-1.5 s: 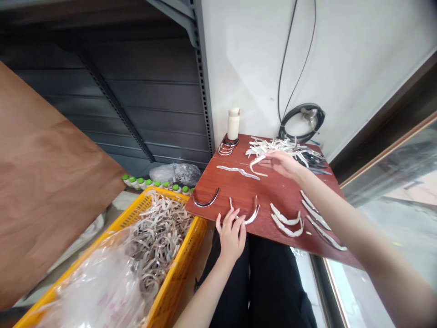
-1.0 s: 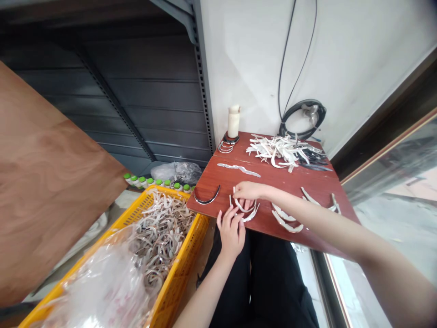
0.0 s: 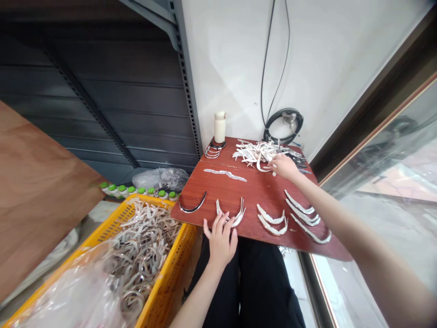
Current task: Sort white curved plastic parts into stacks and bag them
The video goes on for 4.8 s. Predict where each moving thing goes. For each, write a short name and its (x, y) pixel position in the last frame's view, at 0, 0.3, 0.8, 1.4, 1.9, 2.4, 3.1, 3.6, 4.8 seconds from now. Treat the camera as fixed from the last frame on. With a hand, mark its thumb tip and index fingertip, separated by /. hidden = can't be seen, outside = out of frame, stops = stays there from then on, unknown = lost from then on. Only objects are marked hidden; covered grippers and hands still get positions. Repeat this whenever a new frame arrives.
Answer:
white curved plastic part: hidden hidden (264, 163) (228, 209) (230, 217) hidden hidden hidden hidden
white curved plastic part: hidden hidden hidden hidden hidden (271, 165) (277, 187) (273, 212) (272, 210)
right hand: (270, 167)/(269, 167) (272, 151)/(271, 152) (263, 150)/(267, 153) (227, 203)/(227, 201) (232, 211)/(230, 213) (269, 171)/(267, 174) (281, 179)/(278, 183) (260, 203)/(260, 198) (283, 146)/(281, 148)

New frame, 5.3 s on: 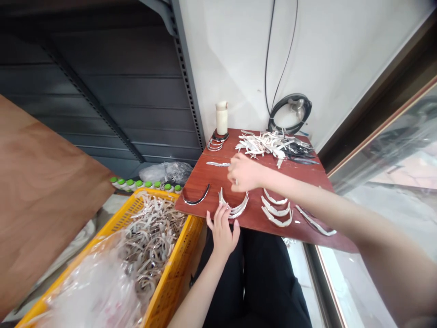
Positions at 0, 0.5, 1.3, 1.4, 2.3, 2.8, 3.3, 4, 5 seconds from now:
white curved plastic part: (232, 179) (231, 198) (232, 199) (232, 199) (235, 200) stops
white curved plastic part: hidden hidden hidden hidden (279, 143) (286, 138) (279, 166) (274, 189) (275, 199)
right hand: (233, 186)/(236, 185) (231, 195)/(231, 190) (234, 206)/(232, 197) (233, 206)/(233, 198) (277, 147)/(276, 147) (292, 136)/(291, 136) (282, 166)/(277, 160) (279, 188)/(281, 187) (276, 199)/(274, 202)

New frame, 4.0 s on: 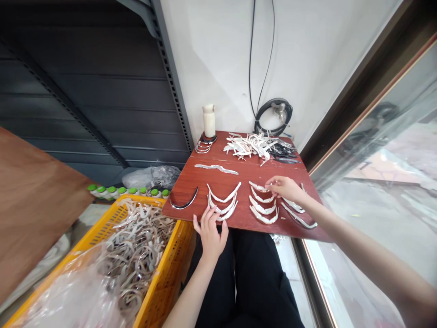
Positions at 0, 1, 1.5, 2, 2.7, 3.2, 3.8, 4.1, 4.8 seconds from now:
white curved plastic part: (261, 189) (262, 198) hidden hidden hidden hidden hidden hidden hidden
small clear zip bag: hidden hidden hidden hidden (82, 275) (146, 294) (190, 288) (206, 278) (211, 258)
left hand: (223, 221)/(220, 214) (223, 221)/(221, 213) (168, 251)/(159, 243) (108, 272)/(93, 272) (91, 263)/(93, 265) (113, 273)/(121, 275) (155, 250)/(157, 254) (182, 263)/(175, 253) (212, 279)/(218, 275)
right hand: (265, 187)/(267, 186) (263, 198)/(261, 201) unknown

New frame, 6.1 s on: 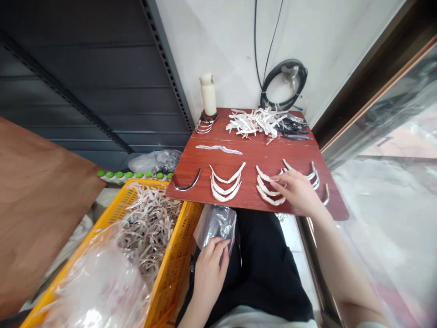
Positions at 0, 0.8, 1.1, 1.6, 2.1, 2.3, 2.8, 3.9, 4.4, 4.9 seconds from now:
stack of short white curved parts: (270, 190) (263, 197) (262, 199) (230, 252) (226, 246) (224, 245) (226, 247) (208, 242) (201, 248) (195, 244)
small clear zip bag: (218, 229) (215, 229) (214, 228) (211, 230) (207, 231) (204, 229) (205, 231) (211, 239) (212, 240) (209, 235)
left hand: (224, 250)/(230, 242) (221, 250)/(228, 239) (218, 253)/(228, 239) (219, 253)/(225, 237) (213, 253)/(217, 230) (210, 254)/(213, 230) (212, 253)/(215, 230) (218, 269)/(222, 237) (229, 272)/(227, 238) (212, 264)/(217, 242)
right hand: (272, 184)/(270, 181) (264, 202)/(260, 196) (263, 204)/(258, 197) (239, 261)/(228, 249) (227, 251)/(217, 245) (221, 251)/(213, 248) (231, 239)/(235, 231) (223, 254)/(223, 255) (229, 244)/(233, 237) (224, 251)/(224, 249)

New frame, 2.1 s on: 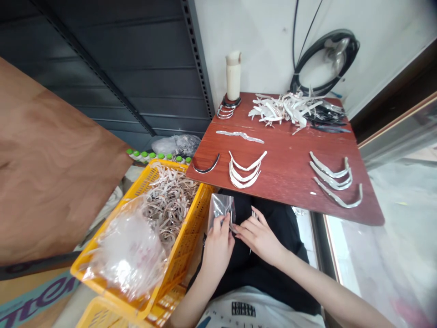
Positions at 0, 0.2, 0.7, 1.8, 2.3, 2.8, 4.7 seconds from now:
stack of short white curved parts: (239, 230) (237, 229) (239, 230) (222, 224) (215, 227) (210, 223) hidden
small clear zip bag: (221, 213) (219, 211) (219, 213) (225, 221) (227, 222) (224, 217) hidden
left hand: (226, 234)/(231, 214) (222, 235)/(227, 213) (224, 234)/(229, 214) (229, 249)/(236, 221) (240, 253)/(242, 222) (226, 243)/(232, 225) unknown
right hand: (240, 234)/(231, 228) (234, 233)/(226, 229) (245, 224)/(249, 218) (236, 236)/(235, 237) (242, 228)/(247, 223) (238, 233)/(237, 231) (258, 206)/(253, 204)

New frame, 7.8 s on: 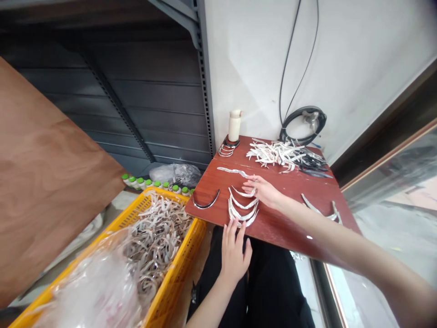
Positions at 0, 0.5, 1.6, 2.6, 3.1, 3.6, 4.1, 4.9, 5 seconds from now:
small clear zip bag: hidden hidden hidden hidden hidden hidden (112, 250) (201, 271) (210, 262)
left hand: (244, 241)/(245, 223) (244, 241)/(245, 223) (241, 240)/(235, 223) (243, 241)/(243, 223) (173, 256)/(165, 244) (130, 263)/(117, 260) (132, 237)/(125, 238) (210, 275)/(208, 285) (207, 276)/(207, 282)
right hand: (247, 181)/(248, 178) (247, 197)/(248, 198) (239, 218)/(242, 217) (244, 222)/(237, 218) (248, 228)/(243, 218) (247, 230)/(244, 218) (247, 228)/(244, 218) (221, 274)/(218, 275) (224, 275)/(222, 278)

